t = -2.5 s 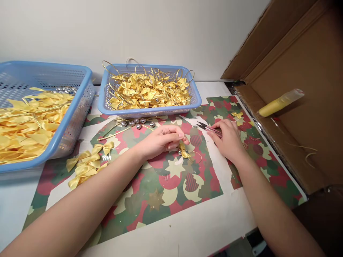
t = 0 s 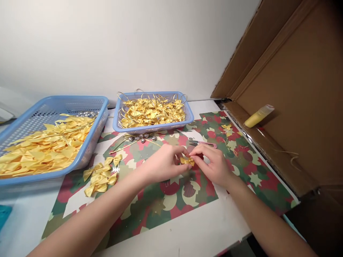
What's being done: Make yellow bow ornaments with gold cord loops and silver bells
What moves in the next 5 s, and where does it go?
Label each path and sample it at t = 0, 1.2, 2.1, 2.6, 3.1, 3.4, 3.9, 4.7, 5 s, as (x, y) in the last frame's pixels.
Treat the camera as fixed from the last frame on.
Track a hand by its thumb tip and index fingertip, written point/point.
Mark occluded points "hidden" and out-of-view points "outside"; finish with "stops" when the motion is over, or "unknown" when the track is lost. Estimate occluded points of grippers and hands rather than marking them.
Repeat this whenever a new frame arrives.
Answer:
yellow bow with gold loop and bell: (187, 161) (202, 151) (192, 154) (194, 155) stops
left hand: (188, 165)/(188, 164) (185, 153)/(177, 157) (188, 157)/(192, 157) (190, 161)/(196, 158) (190, 159)/(195, 156) (188, 159)/(193, 158) (191, 159)/(195, 157) (195, 157)/(189, 155) (192, 157)/(192, 159)
right hand: (193, 155)/(191, 159) (209, 146)/(205, 152) (193, 160)/(195, 161) (199, 157)/(199, 166) (198, 156)/(197, 166) (199, 158)/(199, 168) (199, 160)/(202, 165) (201, 156)/(203, 167) (201, 157)/(203, 162)

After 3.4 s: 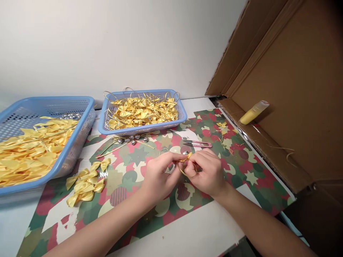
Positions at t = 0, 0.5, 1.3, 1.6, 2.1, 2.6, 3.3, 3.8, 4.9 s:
yellow bow with gold loop and bell: (187, 158) (187, 159) (188, 159) (186, 159) (186, 157) (185, 155) (183, 149) (181, 152) (182, 152)
pink thread snips: (198, 144) (198, 144) (198, 144) (198, 144) (197, 144) (197, 137) (199, 152) (196, 155) (204, 149)
left hand: (180, 161)/(186, 160) (184, 161)/(188, 158) (186, 159)/(181, 157) (184, 159)/(184, 161) (184, 161)/(184, 149) (188, 162)/(180, 166) (181, 154)/(182, 154) (183, 159)/(180, 160) (180, 154)/(175, 153)
right hand: (192, 159)/(192, 170) (192, 161)/(195, 167) (193, 157)/(196, 169) (194, 159)/(195, 164) (196, 145)/(198, 143) (198, 140)/(200, 141) (194, 154)/(200, 154) (190, 157)/(198, 159) (199, 151)/(206, 154)

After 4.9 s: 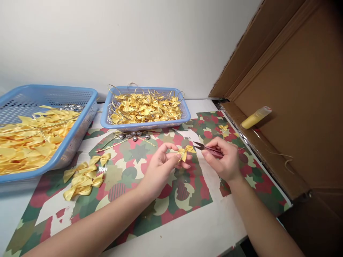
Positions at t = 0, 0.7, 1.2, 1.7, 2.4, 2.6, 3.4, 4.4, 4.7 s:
yellow bow with gold loop and bell: (185, 151) (185, 155) (184, 155) (184, 155) (179, 153) (179, 154) stops
pink thread snips: (208, 149) (204, 159) (203, 160) stops
left hand: (183, 153)/(177, 152) (178, 162)/(182, 165) (180, 170)/(189, 173) (181, 169)/(190, 176) (179, 166)/(187, 171) (179, 165)/(186, 171) stops
right hand: (202, 152)/(209, 155) (200, 162)/(206, 161) (196, 162)/(202, 160) (196, 162)/(202, 160) (195, 160)/(200, 160) stops

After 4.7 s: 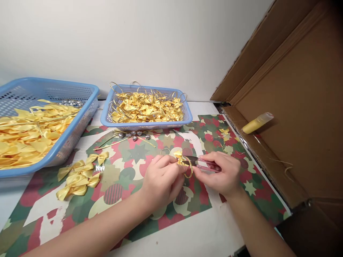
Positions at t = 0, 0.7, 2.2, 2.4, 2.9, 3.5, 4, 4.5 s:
pink thread snips: (203, 163) (201, 165) (201, 163) (202, 165) (201, 168) (200, 167) (201, 149) (193, 151)
left hand: (179, 168)/(184, 175) (178, 168)/(184, 172) (179, 169)/(183, 174) (179, 169)/(184, 173) (180, 171)/(185, 176) (179, 170)/(184, 174) (186, 173)/(184, 177) (130, 91)/(131, 102)
right hand: (195, 163)/(202, 163) (195, 164)/(200, 164) (195, 164)/(201, 165) (195, 164)/(201, 165) (194, 165)/(199, 167) (194, 164)/(200, 168) (197, 149)/(204, 152) (190, 151)/(198, 155)

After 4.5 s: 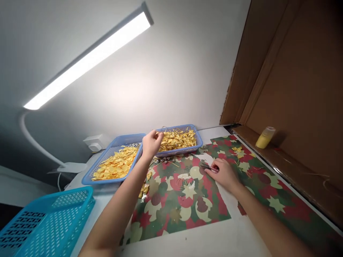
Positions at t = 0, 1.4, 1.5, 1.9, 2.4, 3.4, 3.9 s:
thin gold thread: (185, 181) hidden hidden hidden hidden (168, 159) (148, 148)
left hand: (163, 134)/(163, 139) (183, 176)/(185, 170) (188, 180)/(188, 168) (189, 187)/(191, 179) (190, 185)/(188, 173) (168, 158)/(161, 157) (140, 144)/(133, 146)
right hand: (207, 168)/(214, 171) (196, 167)/(197, 172) (197, 165)/(198, 169) (198, 163)/(199, 167) (201, 160)/(202, 164) (200, 164)/(201, 168) (198, 167)/(199, 169)

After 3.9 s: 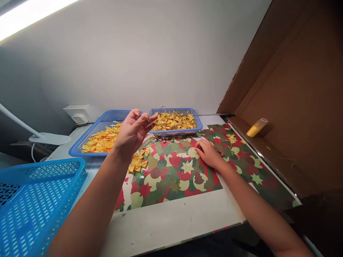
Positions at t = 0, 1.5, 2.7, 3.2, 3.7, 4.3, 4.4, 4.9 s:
thin gold thread: (153, 122) (187, 148) (185, 156) stops
left hand: (148, 114)/(138, 117) (180, 150)/(172, 157) (187, 156)/(185, 164) (181, 154)/(178, 160) (183, 160)/(178, 163) stops
right hand: (196, 147)/(197, 150) (196, 143)/(194, 147) (186, 159)/(187, 158) (187, 156)/(191, 161) (187, 155)/(191, 160) (187, 156)/(189, 160) (187, 156)/(189, 161) (187, 159)/(186, 159)

